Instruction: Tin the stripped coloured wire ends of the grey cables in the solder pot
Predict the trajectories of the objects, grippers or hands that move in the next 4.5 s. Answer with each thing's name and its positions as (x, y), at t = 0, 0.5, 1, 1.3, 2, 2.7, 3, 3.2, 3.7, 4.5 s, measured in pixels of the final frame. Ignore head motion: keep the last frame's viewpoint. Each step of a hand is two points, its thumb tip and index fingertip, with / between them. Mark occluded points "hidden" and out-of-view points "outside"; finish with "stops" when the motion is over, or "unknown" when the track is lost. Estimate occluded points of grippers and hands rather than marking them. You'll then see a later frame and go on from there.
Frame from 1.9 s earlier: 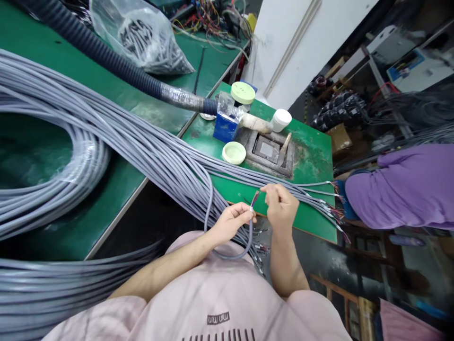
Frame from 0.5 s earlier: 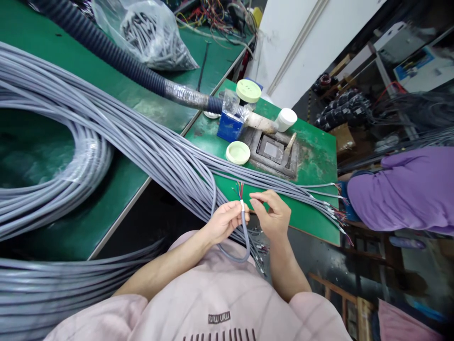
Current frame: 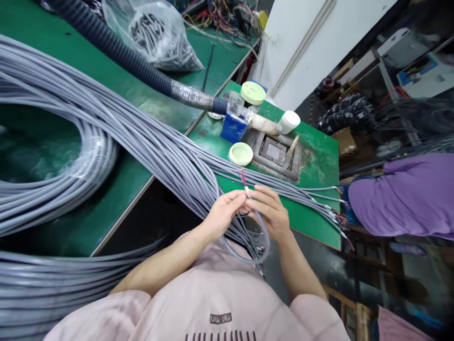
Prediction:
grey cable with stripped coloured wire ends: (255, 261) (288, 201) (276, 185) (274, 184) (283, 181) (281, 173) (290, 206) (282, 252) (262, 266) (261, 265)
left hand: (247, 195)/(251, 198) (229, 182)/(232, 177) (230, 186)/(233, 182) (231, 187)/(234, 183) (230, 185)/(233, 182) (232, 185)/(236, 179) (232, 185)/(235, 180) (243, 194)/(249, 198) (258, 205)/(257, 222) (253, 203)/(251, 225)
right hand: (251, 211)/(247, 201) (276, 139)/(268, 142) (253, 132)/(251, 137) (250, 134)/(248, 139) (293, 131)/(288, 137) (290, 137)/(286, 141) (299, 146)/(293, 146) (284, 195)/(278, 188) (254, 239)/(245, 236) (256, 242)/(244, 237)

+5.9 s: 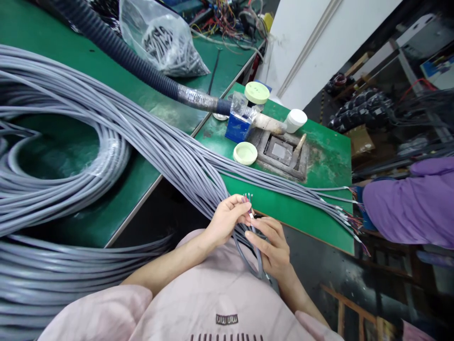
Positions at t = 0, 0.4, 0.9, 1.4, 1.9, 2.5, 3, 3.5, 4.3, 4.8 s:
grey cable with stripped coloured wire ends: (259, 265) (258, 265) (261, 262) (262, 257) (263, 255) (265, 253) (264, 252) (266, 220) (264, 246) hidden
left hand: (253, 203)/(249, 206) (254, 206)/(249, 211) (250, 203)/(246, 209) (252, 205)/(246, 211) (252, 204)/(247, 210) (252, 202)/(251, 206) (253, 202)/(252, 205) (255, 203)/(255, 201) (260, 195)/(261, 184) (263, 204)/(256, 202)
right hand: (259, 243)/(247, 235) (250, 220)/(248, 227) (252, 212)/(247, 223) (249, 211)/(251, 215) (252, 204)/(252, 211) (255, 201)/(255, 208) (254, 201)/(254, 208) (256, 213)/(250, 220) (288, 253)/(283, 258) (292, 213)/(278, 205)

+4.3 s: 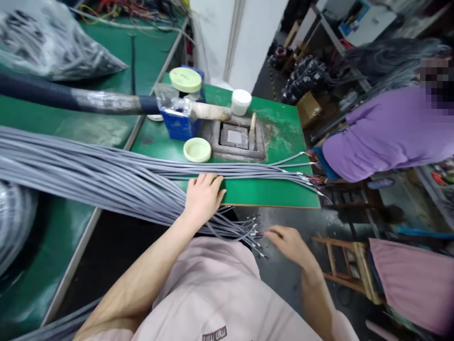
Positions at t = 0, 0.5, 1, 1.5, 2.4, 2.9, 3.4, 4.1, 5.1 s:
grey cable with stripped coloured wire ends: hidden (240, 195) (236, 252) (226, 261) (223, 262) (221, 263) (221, 264) (226, 260) (225, 234)
left hand: (223, 189)/(223, 178) (228, 197)/(222, 197) (232, 209)/(234, 206) (224, 204)/(222, 207) (217, 203)/(216, 207) (215, 208)/(216, 207) (215, 204)/(215, 209) (215, 203)/(214, 203) (220, 201)/(218, 205)
right hand: (267, 232)/(265, 237) (257, 196)/(245, 191) (240, 223)/(229, 225) (230, 219)/(224, 229) (226, 225)/(223, 238) (226, 225)/(222, 237) (226, 222)/(222, 235) (227, 221)/(223, 232) (223, 201)/(225, 207)

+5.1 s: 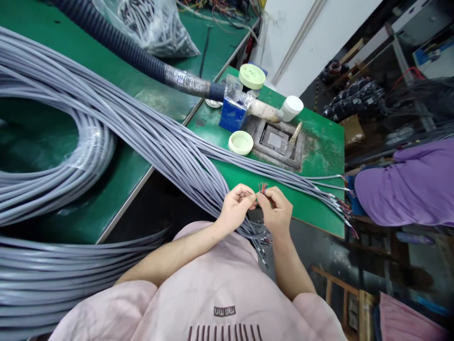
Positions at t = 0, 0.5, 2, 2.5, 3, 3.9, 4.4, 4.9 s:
grey cable with stripped coloured wire ends: (254, 225) (267, 209) (273, 193) (275, 194) (269, 200) (276, 201) (274, 192) (278, 194)
left hand: (259, 194)/(253, 198) (234, 185)/(237, 184) stops
right hand: (259, 195)/(258, 201) (258, 142)/(262, 151) (284, 137)/(287, 144) (287, 135)/(291, 142) (252, 136)/(260, 142) (271, 137)/(279, 144) (281, 136)/(284, 141) (286, 134)/(290, 140)

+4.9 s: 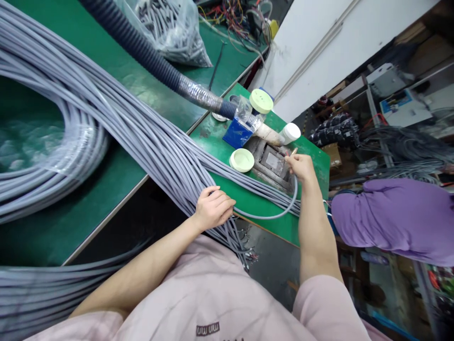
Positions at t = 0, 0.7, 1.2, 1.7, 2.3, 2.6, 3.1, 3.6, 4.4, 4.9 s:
grey cable with stripped coloured wire ends: (273, 217) (273, 272) (270, 274) (263, 229) (261, 263) (258, 260) (253, 257) (275, 273) (277, 207) (273, 203)
left hand: (231, 205)/(235, 204) (254, 210)/(249, 204) (247, 203)/(243, 206) (257, 215)/(262, 214) (257, 236)/(258, 240) (254, 232)/(258, 237) (246, 217)/(252, 218) (249, 206)/(254, 204) (237, 208)/(244, 200) (236, 208)/(244, 200)
right hand: (285, 158)/(287, 165) (253, 202)/(257, 217) (261, 226)/(255, 224) (254, 222)/(249, 224) (252, 215)/(248, 216) (249, 212)/(246, 209) (263, 213)/(259, 209) (266, 216)/(260, 207) (270, 149)/(264, 148) (259, 148)/(254, 147)

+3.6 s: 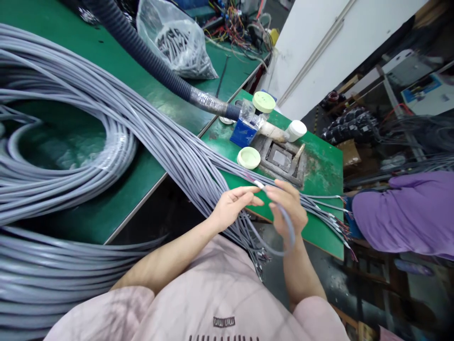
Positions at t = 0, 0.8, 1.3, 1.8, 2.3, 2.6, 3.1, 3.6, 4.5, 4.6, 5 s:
grey cable with stripped coloured wire ends: (282, 254) (283, 197) (279, 193) (286, 196) (288, 185) (287, 184) (290, 188) (281, 253) (257, 262) stops
left hand: (254, 194)/(260, 194) (245, 200)/(251, 193) (245, 200)/(252, 193) (245, 199)/(251, 192) (246, 199)/(251, 188) (247, 199)/(251, 189) (247, 200)/(252, 189) (250, 196)/(254, 203) (253, 210)/(261, 222) stops
right hand: (271, 203)/(265, 194) (273, 142)/(267, 142) (262, 142)/(258, 143) (286, 142)/(280, 142) (306, 147)/(301, 147) (305, 147)/(299, 147) (308, 149)/(303, 149) (276, 211)/(269, 209) (256, 241)/(243, 239) stops

